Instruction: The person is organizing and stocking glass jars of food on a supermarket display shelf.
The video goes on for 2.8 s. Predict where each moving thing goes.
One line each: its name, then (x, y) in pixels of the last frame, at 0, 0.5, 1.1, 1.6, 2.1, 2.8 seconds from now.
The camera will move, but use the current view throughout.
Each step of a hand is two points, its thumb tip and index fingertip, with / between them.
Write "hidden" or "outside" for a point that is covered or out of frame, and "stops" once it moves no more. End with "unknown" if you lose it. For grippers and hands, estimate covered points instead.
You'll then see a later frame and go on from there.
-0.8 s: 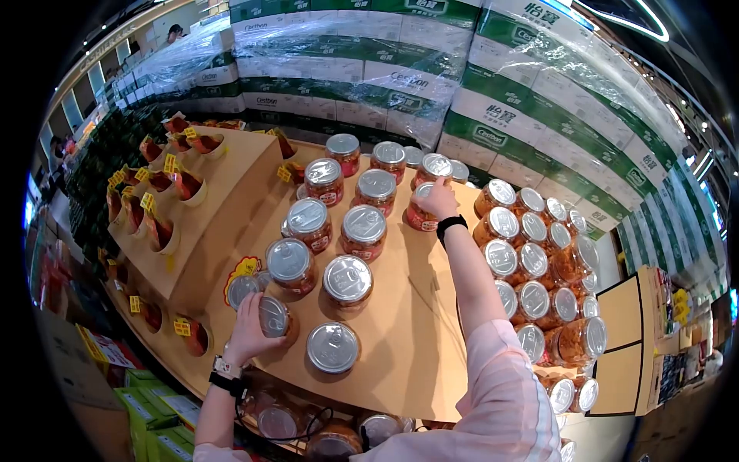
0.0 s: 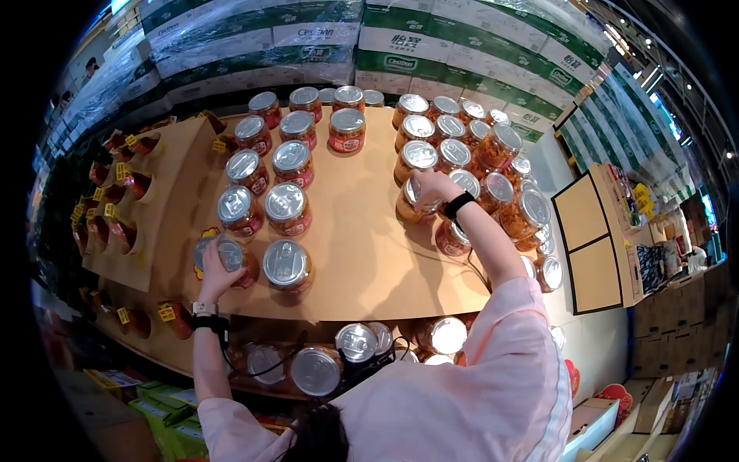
glass food jar with silver lid and red label: (416, 201) (365, 178) (367, 184) (380, 277) (387, 277) hidden
left hand: (240, 272)/(214, 238) (242, 271)/(215, 238) (242, 272)/(215, 237) (332, 295)/(315, 231) (402, 296)/(396, 246) unknown
right hand: (417, 210)/(414, 174) (351, 158)/(380, 147) (367, 197)/(372, 161) (386, 300)/(387, 245) (527, 377)/(542, 333) (514, 398)/(513, 370)

